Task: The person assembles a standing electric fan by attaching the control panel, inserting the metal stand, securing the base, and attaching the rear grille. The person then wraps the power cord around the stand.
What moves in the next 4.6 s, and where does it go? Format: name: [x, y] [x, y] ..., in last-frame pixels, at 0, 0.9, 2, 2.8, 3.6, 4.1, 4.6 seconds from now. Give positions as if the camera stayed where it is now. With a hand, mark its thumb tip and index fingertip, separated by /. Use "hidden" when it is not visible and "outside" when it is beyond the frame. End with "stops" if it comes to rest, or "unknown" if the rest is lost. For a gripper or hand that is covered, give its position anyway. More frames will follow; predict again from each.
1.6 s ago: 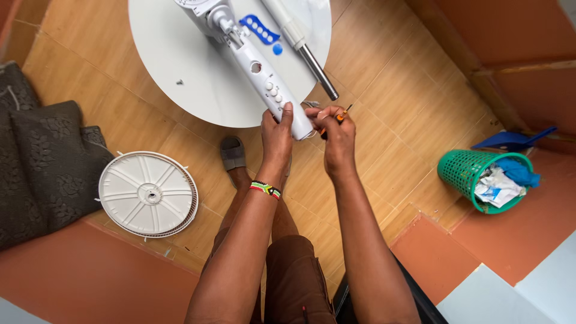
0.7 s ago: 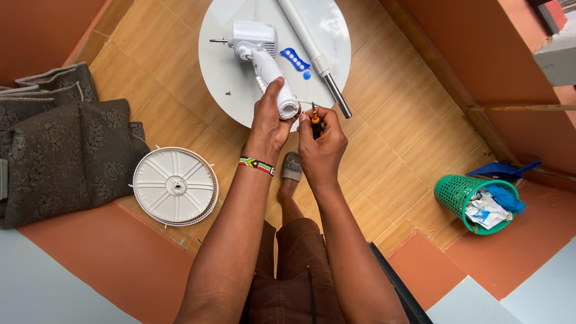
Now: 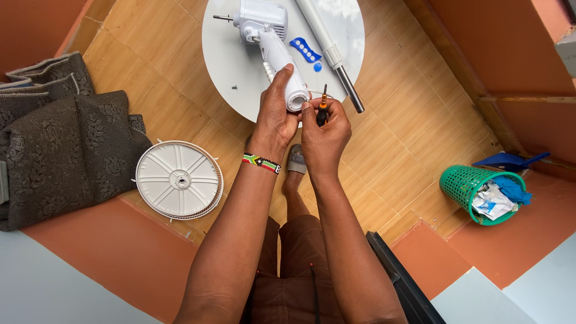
white fan motor head with control column: [272, 47] [257, 74] [258, 80] [276, 90] [299, 79] [294, 73] [292, 72]
orange and black screwdriver: [323, 108] [267, 117] [237, 106] [327, 117] [343, 118] [348, 116] [347, 110]
small metal screw: [235, 87] [235, 87] hidden hidden [318, 108] [309, 105] [305, 103]
left hand: [287, 66]/[297, 74] [259, 118]/[269, 117] [263, 144]/[260, 130] [302, 127]/[272, 104] [313, 125]/[312, 112] [306, 113]/[299, 105] [304, 111]/[296, 104]
right hand: [306, 102]/[308, 105] [251, 120]/[258, 115] [231, 116]/[229, 112] [307, 118]/[310, 112] [322, 112]/[329, 112] [326, 112]/[328, 108] [327, 107]/[327, 100]

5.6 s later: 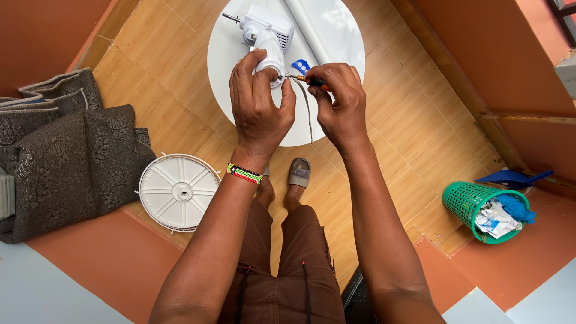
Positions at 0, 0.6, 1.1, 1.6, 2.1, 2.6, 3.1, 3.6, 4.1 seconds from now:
white fan motor head with control column: [267, 42] [267, 42] [267, 43] [265, 42] [263, 46] [265, 47] [271, 69] [282, 98] [285, 99]
orange and black screwdriver: [309, 80] [314, 80] [314, 84] [312, 85] [312, 87] [309, 93] [311, 98] [314, 110] [312, 110]
left hand: [285, 80]/[274, 74] [280, 82]/[274, 72] [281, 83]/[276, 75] [280, 82]/[274, 76] [278, 85]/[272, 80] [278, 89]/[275, 84] [292, 130]/[281, 114] [303, 155]/[311, 141] [305, 155]/[311, 142]
right hand: [309, 86]/[306, 75] [341, 57]/[322, 77] [340, 72]/[327, 83] [335, 83]/[331, 78] [327, 84]/[338, 75] [334, 72]/[313, 95] [318, 97]/[315, 98] [315, 117]/[318, 112] [310, 117]/[314, 109]

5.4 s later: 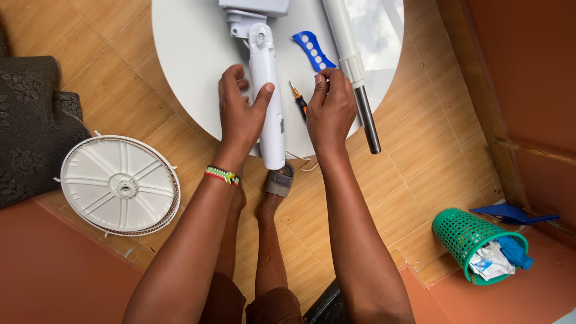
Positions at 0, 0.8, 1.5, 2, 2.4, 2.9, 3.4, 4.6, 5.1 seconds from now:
white fan motor head with control column: [264, 68] [270, 72] [277, 75] [281, 78] [281, 75] stops
small round blue cap: hidden [282, 58] [285, 58] [282, 70] [275, 89] [272, 90] [274, 90] [278, 89] [280, 87]
left hand: [270, 89]/[242, 68] [280, 78]/[250, 56] [285, 86]/[247, 53] [277, 100]/[252, 60] [269, 103]/[262, 66] [266, 96]/[261, 67] [269, 95]/[262, 66] [267, 88]/[268, 65] [268, 92]/[269, 63]
right hand: [321, 76]/[322, 76] [301, 56]/[291, 59] [302, 64]/[295, 54] [291, 72]/[294, 65] [282, 89]/[281, 79] [275, 85]/[274, 83] [275, 85]/[275, 84] [275, 89]/[283, 70] [273, 80]/[285, 79]

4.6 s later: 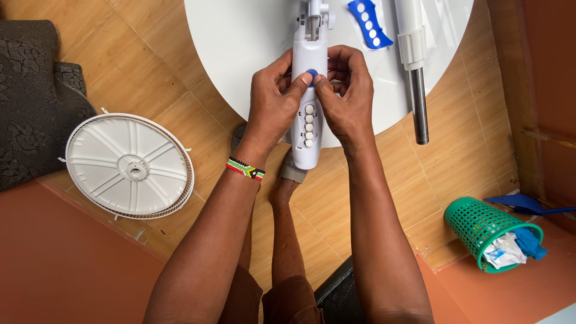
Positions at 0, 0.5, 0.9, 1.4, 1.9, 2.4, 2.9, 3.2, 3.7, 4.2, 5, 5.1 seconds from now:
white fan motor head with control column: [310, 61] [311, 57] [308, 56] [309, 52] [298, 68] [298, 68] [300, 92] [301, 98] [301, 97] [304, 98] [296, 91] [294, 90]
blue five-hole control panel cover: [370, 24] [370, 24] [371, 15] [379, 23] [332, 188] [300, 190] [285, 160] [286, 156] [288, 152] [294, 151] [283, 145] [280, 144]
left hand: [310, 77]/[311, 51] [309, 82]/[311, 49] [313, 82]/[287, 43] [313, 73]/[299, 49] [316, 143]/[324, 119] [236, 152]/[240, 134] [287, 132]/[276, 114] [289, 127]/[278, 111] [291, 126]/[281, 102] [297, 144]/[279, 104] [280, 119]/[276, 104] [280, 121]/[283, 109]
right hand: [317, 78]/[327, 57] [317, 69]/[329, 67] [364, 52]/[372, 30] [371, 47]/[372, 40] [332, 148]/[330, 135] [310, 166]/[315, 153] [298, 146]/[304, 141] [300, 143]/[304, 136] [296, 143]/[310, 116] [306, 141]/[317, 117] [299, 115]/[301, 113] [298, 117]/[301, 113]

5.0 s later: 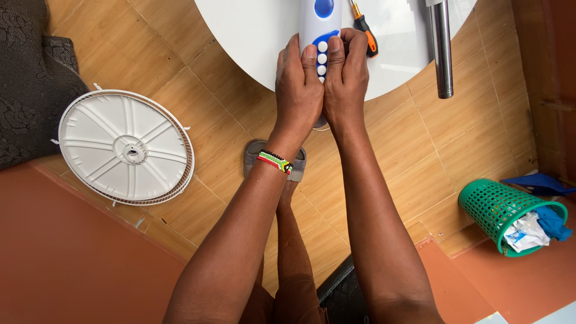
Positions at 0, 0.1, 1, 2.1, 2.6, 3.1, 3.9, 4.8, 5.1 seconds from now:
white fan motor head with control column: [320, 29] [318, 28] [315, 26] [331, 39] [329, 39] [324, 36] [317, 42] [317, 26] outside
blue five-hole control panel cover: [322, 58] [319, 56] [316, 65] [333, 65] [330, 67] [322, 72] [315, 83] [311, 78] [311, 78]
white and chrome fan stand pole: [441, 40] [441, 40] [441, 40] [441, 40] [441, 40] [441, 40] [441, 40] [441, 40] outside
left hand: [310, 44]/[302, 34] [309, 48]/[309, 42] [300, 42]/[304, 30] [325, 94]/[306, 46] [322, 78]/[305, 47] [319, 74]/[308, 50] [310, 48]/[319, 74] [300, 107]/[296, 75] [368, 63]/[389, 40]
right hand: [334, 37]/[333, 41] [333, 37]/[333, 40] [326, 24]/[330, 11] [338, 80]/[347, 61] [341, 72]/[340, 69] [343, 46]/[332, 78] [328, 51]/[326, 82] [362, 130]/[361, 124] [423, 46]/[441, 30]

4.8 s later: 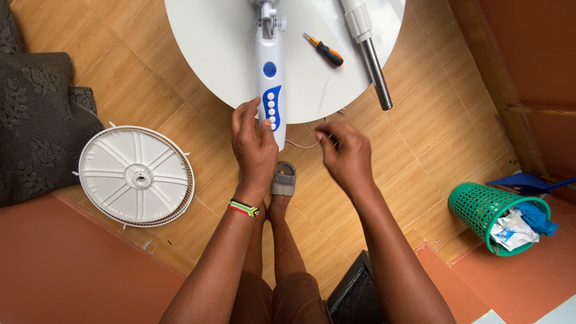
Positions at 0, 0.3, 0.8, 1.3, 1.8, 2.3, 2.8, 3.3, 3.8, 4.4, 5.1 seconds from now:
white fan motor head with control column: [269, 61] [271, 35] [271, 35] [271, 35] [260, 27] [239, 10] outside [263, 15] [272, 23] [267, 27] [247, 8]
orange and black screwdriver: [325, 51] [325, 51] [325, 51] [325, 51] [325, 51] [325, 51] [325, 51] [325, 51] [325, 51] [325, 51] [298, 9]
white and chrome fan stand pole: [364, 41] [357, 10] [400, 22] outside [435, 130] [326, 136] [367, 165] [394, 226] [408, 221] [391, 209] [339, 166]
left hand: [265, 121]/[259, 98] [305, 81]/[315, 64] [353, 76]/[354, 62] [468, 104]/[482, 80] [287, 74]/[267, 60] [278, 69]/[236, 46] [277, 43]/[265, 38] [278, 35]/[284, 46] [303, 56]/[293, 63] [273, 52]/[295, 69] [252, 44]/[279, 61]
right hand: [317, 133]/[317, 129] [353, 64]/[363, 52] [373, 68]/[385, 69] [456, 163]/[499, 131] [361, 120]/[383, 101] [271, 82]/[286, 56] [303, 103]/[321, 81] [322, 138]/[338, 125] [318, 128]/[335, 112] [318, 133]/[321, 122] [301, 29]/[306, 3]

